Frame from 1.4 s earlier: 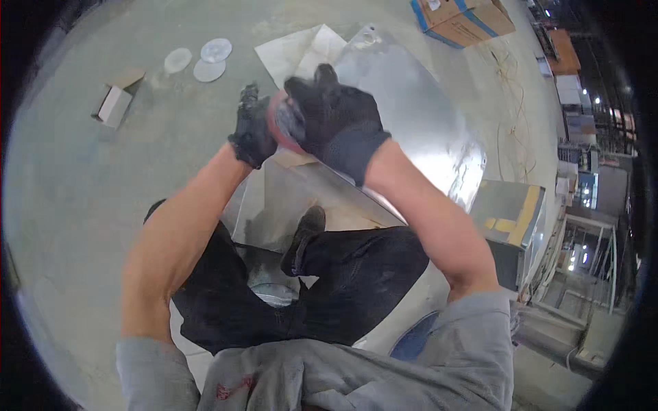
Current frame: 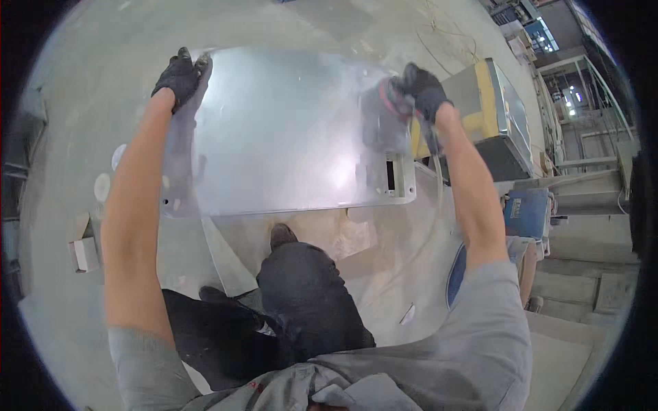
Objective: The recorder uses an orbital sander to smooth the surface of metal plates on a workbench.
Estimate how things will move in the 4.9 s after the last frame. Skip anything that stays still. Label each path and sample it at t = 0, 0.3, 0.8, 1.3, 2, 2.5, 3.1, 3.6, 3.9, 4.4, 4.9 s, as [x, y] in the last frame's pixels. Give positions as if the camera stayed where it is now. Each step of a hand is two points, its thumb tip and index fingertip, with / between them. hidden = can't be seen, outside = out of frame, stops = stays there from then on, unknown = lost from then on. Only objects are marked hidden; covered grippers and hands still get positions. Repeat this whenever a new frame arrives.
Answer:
red and black orbital sander: [399, 98] [402, 118] [399, 70] [349, 90] [369, 109] [366, 63] [180, 54] [169, 200] [214, 212] [409, 240] hidden
left hand: [202, 61]/[185, 55] [195, 67]/[180, 56] [182, 111]/[165, 89] [176, 136]/[154, 122] [183, 176]/[162, 163] [192, 168]/[173, 156] [171, 192]/[166, 186] [106, 221]/[110, 227] [121, 224]/[126, 229] [141, 169]/[152, 172] [156, 152]/[160, 163]
right hand: [393, 86]/[407, 86] [403, 102]/[416, 100] [398, 57]/[408, 55] [353, 70]/[362, 59] [376, 96]/[387, 83] [356, 47]/[368, 38] [143, 54]/[145, 40] [149, 202]/[138, 183] [212, 212]/[206, 196] [406, 229]/[411, 222] [378, 270]/[375, 274]

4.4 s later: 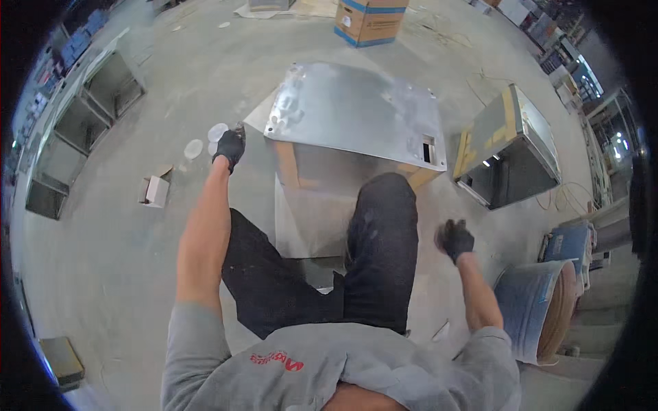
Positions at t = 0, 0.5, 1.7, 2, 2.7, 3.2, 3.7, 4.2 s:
sheet metal cabinet with putty patches: [355, 139] [355, 139] [344, 143] [331, 146] [329, 85] [326, 86] [330, 89] [373, 109]
left hand: [242, 126]/[246, 136] [256, 119]/[253, 133] [270, 124]/[258, 133] [251, 132]/[246, 126] [276, 49]/[269, 52] [286, 56]/[265, 61] [278, 56]/[254, 58] [297, 59]/[302, 48]
right hand: [441, 227]/[446, 222] [414, 272]/[411, 278] [423, 155]/[435, 156] [417, 143]/[433, 140] [312, 102]/[332, 66] [363, 91]/[374, 100] [380, 120]/[375, 122] [453, 123]/[450, 110]

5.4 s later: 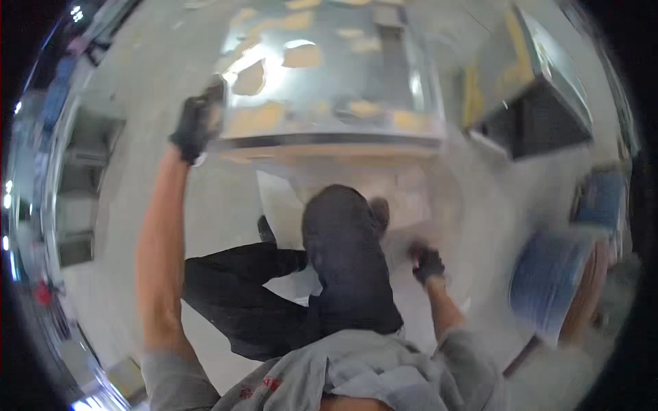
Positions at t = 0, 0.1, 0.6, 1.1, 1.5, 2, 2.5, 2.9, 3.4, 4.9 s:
red and black orbital sander: [417, 252] [426, 256] [528, 126] outside outside outside outside outside outside [273, 1]
sheet metal cabinet with putty patches: [329, 92] [339, 83] stops
left hand: [215, 108]/[217, 83] [238, 99]/[237, 84] [248, 69]/[239, 78] [254, 61]/[237, 75] [252, 63]/[230, 77] [252, 64]/[232, 78] [264, 69]/[250, 76] [258, 64]/[243, 71] [254, 81]/[229, 79] [243, 92]/[233, 85]
right hand: [418, 264]/[418, 254] [427, 261]/[430, 258] [514, 112]/[519, 109] outside outside outside outside outside outside outside

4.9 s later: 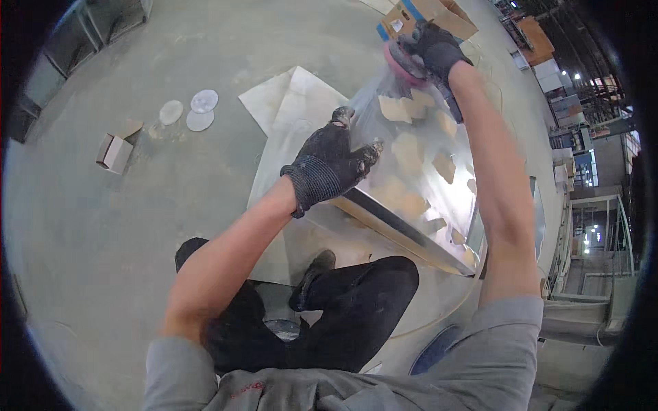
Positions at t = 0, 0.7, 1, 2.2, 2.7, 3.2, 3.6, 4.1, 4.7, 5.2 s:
red and black orbital sander: [408, 61] hidden hidden hidden [432, 78] [424, 72] [426, 79] [423, 82] [403, 74] [355, 119]
left hand: [372, 147]/[348, 116] [391, 162]/[364, 123] [396, 160]/[368, 114] [353, 165]/[333, 112] [379, 203]/[355, 128] [371, 198]/[350, 126] [372, 196]/[351, 128] [369, 196]/[353, 127] [371, 200]/[342, 128] [343, 198]/[325, 154]

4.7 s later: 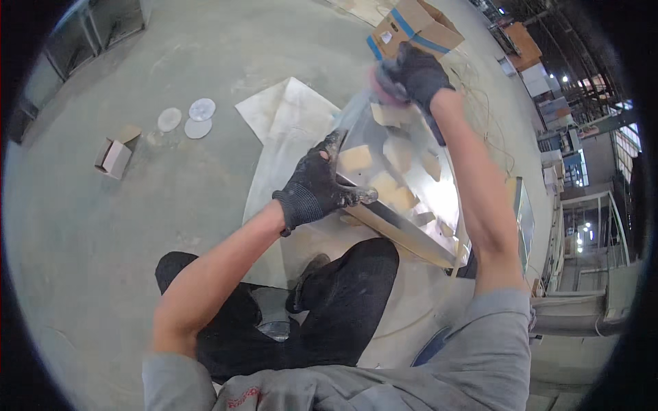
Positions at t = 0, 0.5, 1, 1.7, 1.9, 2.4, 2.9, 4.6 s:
red and black orbital sander: [392, 82] [349, 125] [327, 135] [365, 136] [360, 143] [359, 120] [385, 163] [447, 307]
left hand: [367, 197]/[339, 133] [340, 198]/[323, 157] [317, 197]/[325, 163] [303, 191]/[322, 157] [302, 193]/[322, 161] [309, 190]/[328, 162] [313, 190]/[328, 164] [282, 162]/[297, 138]
right hand: [387, 65]/[398, 55] [350, 103]/[362, 84] [327, 113]/[337, 91] [358, 119]/[369, 102] [365, 127]/[377, 109] [350, 106]/[363, 92] [389, 151]/[400, 125] [452, 303]/[457, 294]

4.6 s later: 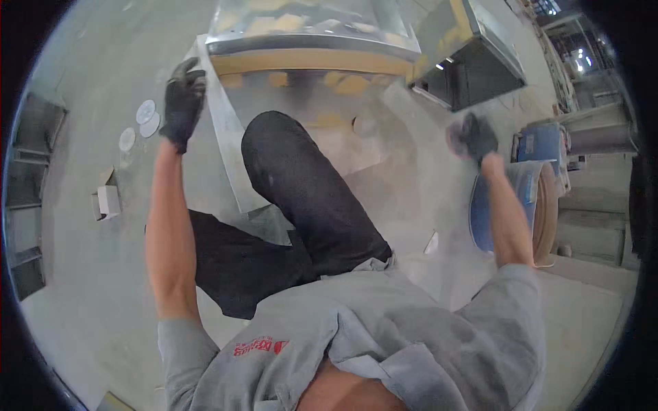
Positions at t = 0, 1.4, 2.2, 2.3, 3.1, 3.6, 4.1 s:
red and black orbital sander: [461, 139] [214, 70] [160, 121] [159, 125] [225, 159] [225, 150] [224, 160]
worn gray sanding disc: hidden [198, 65] [139, 122] [141, 126] [147, 153] [146, 139] [146, 139]
small white cardboard box: [106, 201] [106, 201] [106, 201] [106, 201] [106, 201] [131, 185] [147, 191]
left hand: [199, 83]/[201, 60] [160, 101]/[127, 76] [110, 155]/[117, 164] [113, 155]/[120, 166] [133, 185]/[140, 191] [139, 199]/[135, 200] [161, 181]/[162, 185]
right hand: [464, 132]/[463, 121] [192, 40]/[162, 39] [140, 88]/[126, 100] [138, 95]/[125, 109] [219, 153]/[223, 145] [223, 146]/[222, 136] [221, 154]/[223, 145]

